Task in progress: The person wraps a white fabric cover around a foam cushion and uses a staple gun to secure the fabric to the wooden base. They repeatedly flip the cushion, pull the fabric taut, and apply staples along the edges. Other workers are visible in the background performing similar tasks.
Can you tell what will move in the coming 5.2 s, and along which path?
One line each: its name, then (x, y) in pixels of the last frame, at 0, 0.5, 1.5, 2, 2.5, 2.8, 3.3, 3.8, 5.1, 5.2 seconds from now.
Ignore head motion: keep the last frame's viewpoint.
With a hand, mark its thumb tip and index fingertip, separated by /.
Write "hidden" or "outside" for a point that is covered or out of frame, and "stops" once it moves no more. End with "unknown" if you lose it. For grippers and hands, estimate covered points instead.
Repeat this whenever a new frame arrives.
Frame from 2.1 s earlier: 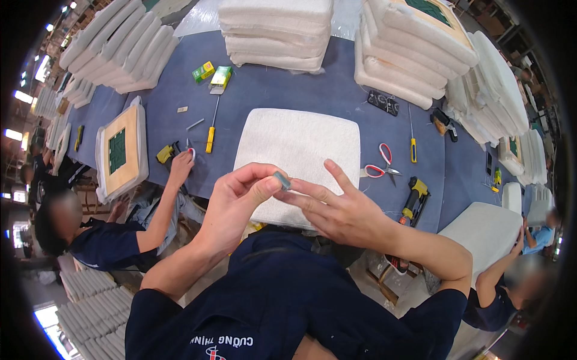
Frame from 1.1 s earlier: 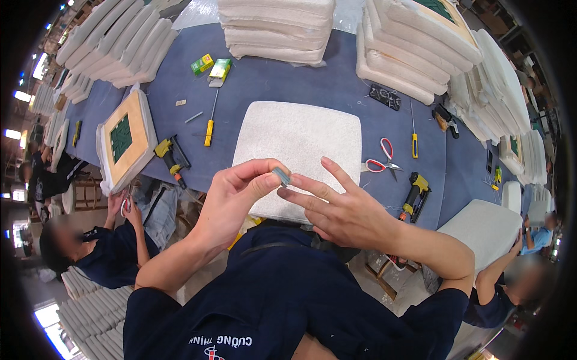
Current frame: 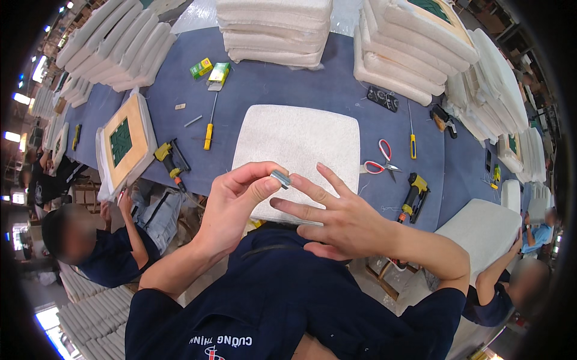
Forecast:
small grey staple strip: (280, 178) (276, 175) (276, 193) (272, 189) (272, 184) (271, 183) (271, 181) stops
left hand: (274, 181)/(284, 174) (269, 176)/(278, 171) (275, 193)/(279, 190) (267, 188)/(275, 185) (267, 186)/(275, 182) (265, 185)/(274, 181) (266, 182)/(273, 179) (266, 180)/(273, 177) stops
right hand: (316, 249)/(311, 238) (324, 234)/(311, 218) (320, 215)/(301, 205) (315, 232)/(315, 222) (315, 215)/(310, 205) (311, 231)/(313, 222) (311, 212)/(305, 203) (300, 252)/(301, 239) (299, 247)/(297, 237) (298, 255)/(291, 247)

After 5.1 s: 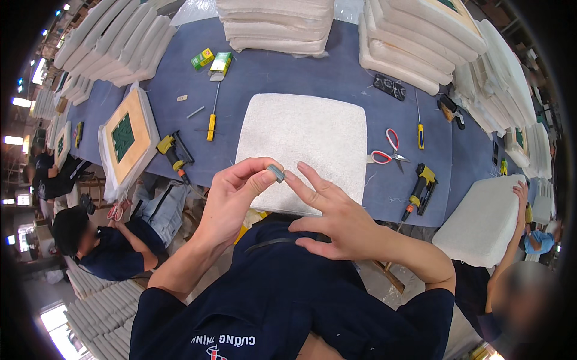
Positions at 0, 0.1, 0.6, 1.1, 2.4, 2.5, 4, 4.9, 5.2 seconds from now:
small grey staple strip: (276, 172) (276, 171) (279, 173) (274, 176) (289, 181) (289, 184) (301, 202) hidden hidden
left hand: (273, 174)/(279, 168) (274, 173)/(280, 167) (276, 174)/(282, 170) (270, 177)/(279, 173) (285, 180)/(293, 180) (286, 184)/(292, 183) (295, 201)/(301, 196) (253, 152)/(245, 140) (239, 171)/(229, 160)
right hand: (305, 243)/(303, 233) (304, 252)/(297, 243) (308, 240)/(307, 231) (308, 258)/(300, 252) (336, 188)/(291, 191) (345, 186)/(293, 191) (315, 218)/(286, 181) (354, 200)/(366, 194) (368, 189)/(367, 185)

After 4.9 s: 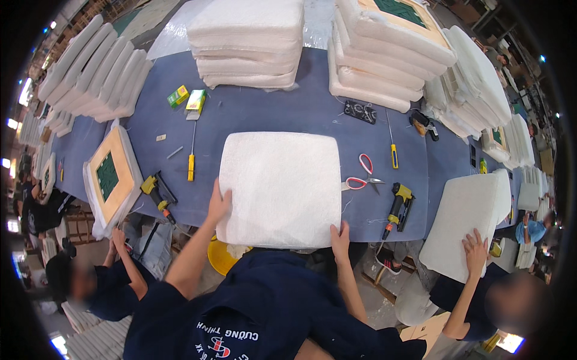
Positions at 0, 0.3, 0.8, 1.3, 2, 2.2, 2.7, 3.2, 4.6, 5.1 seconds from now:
white seat cushion with wooden base: (280, 190) (278, 187) (285, 153) (288, 174) (296, 219) (290, 221) (292, 181) (285, 174) (276, 173) (284, 176)
yellow and black pneumatic staple gun: (398, 205) (398, 205) (398, 205) (398, 205) (398, 205) (398, 205) (398, 205) (398, 205) (373, 175) (391, 207)
left hand: (230, 190)/(221, 178) (219, 212)/(209, 201) (196, 130)/(192, 117) (313, 190)/(347, 141) (311, 233)/(349, 202) (312, 221)/(344, 207) (344, 189)/(368, 159) (364, 136)/(373, 112) (352, 147)/(372, 115) (366, 152)/(380, 119)
right hand: (332, 226)/(344, 218) (344, 215)/(343, 210) (386, 173)/(374, 164) (359, 197)/(346, 177) (351, 227)/(354, 206) (355, 235)/(348, 221) (360, 170)/(352, 157) (366, 174)/(373, 170) (359, 174)/(360, 165) (385, 202)/(394, 199)

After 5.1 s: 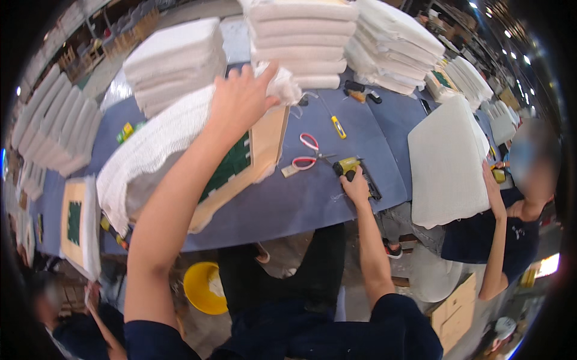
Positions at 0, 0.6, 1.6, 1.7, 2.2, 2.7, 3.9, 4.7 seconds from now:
white seat cushion with wooden base: (203, 153) (196, 159) (200, 163) (210, 159) (204, 150) (202, 157) (198, 151) (201, 173)
yellow and black pneumatic staple gun: (353, 176) (362, 177) (362, 177) (362, 177) (362, 177) (362, 177) (362, 177) (377, 136)
red and white handled scissors: (311, 155) (312, 166) (332, 156) stops
left hand: (275, 99)/(275, 61) (273, 95)/(267, 63) (247, 81)/(247, 51) (256, 80)/(256, 53) (241, 75)/(241, 52) (240, 83)/(245, 53) (161, 120)/(155, 91) (198, 155)/(179, 104)
right hand: (344, 173)/(353, 167) (298, 176)/(303, 172) (330, 181)/(337, 170) (364, 202)/(367, 199) (379, 257)/(378, 252) (340, 188)/(351, 179) (333, 200)/(343, 189) (372, 137)/(377, 126)

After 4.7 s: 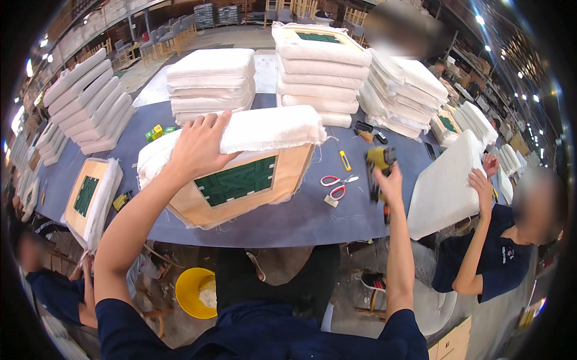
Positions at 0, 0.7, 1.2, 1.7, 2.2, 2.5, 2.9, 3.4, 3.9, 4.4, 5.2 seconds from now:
yellow and black pneumatic staple gun: (380, 169) (285, 174) (298, 160) (310, 152) (279, 182) (276, 173) (302, 165) (293, 156) (268, 167) (289, 165) (273, 180)
left hand: (234, 152)/(229, 110) (287, 104)/(282, 106) (283, 120)/(295, 101) (284, 132)/(307, 108) (272, 105)/(285, 95) (276, 121)/(286, 103) (272, 129)/(290, 107) (269, 133)/(294, 108) (260, 113)/(267, 100) (260, 132)/(278, 109) (247, 109)/(262, 94)
right hand: (376, 169)/(381, 161) (272, 178)/(284, 168) (281, 167)/(286, 162) (295, 157)/(296, 153) (265, 186)/(273, 180) (263, 180)/(269, 179) (285, 170)/(286, 169) (277, 162)/(280, 162) (253, 177)/(261, 171) (273, 169)/(275, 169) (258, 183)/(263, 182)

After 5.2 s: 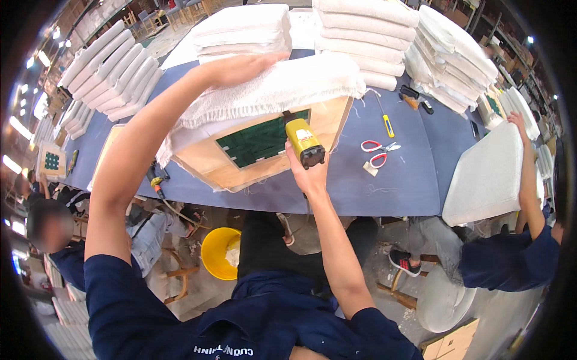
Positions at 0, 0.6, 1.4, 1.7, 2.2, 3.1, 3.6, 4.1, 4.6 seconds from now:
white seat cushion with wooden base: (259, 123) (255, 123) (256, 121) (253, 120) (254, 120) (251, 118) (252, 117) (247, 122) (247, 120)
yellow and black pneumatic staple gun: (304, 142) (315, 131) (290, 133) (294, 138) (282, 125) (268, 147) (279, 128) (271, 150) (272, 146)
left hand: (274, 61)/(291, 45) (277, 91)/(298, 64) (260, 76)/(273, 58) (266, 93)/(285, 67) (256, 102)/(287, 64) (248, 92)/(262, 66) (243, 102)/(266, 70) (234, 88)/(251, 65) (229, 105)/(245, 74)
right hand: (287, 145)/(293, 144) (292, 135)/(296, 140) (271, 143)/(282, 134) (274, 144)/(284, 133) (265, 136)/(279, 130) (251, 160)/(265, 142) (262, 138)/(270, 130) (251, 156)/(260, 145) (250, 153)/(258, 143)

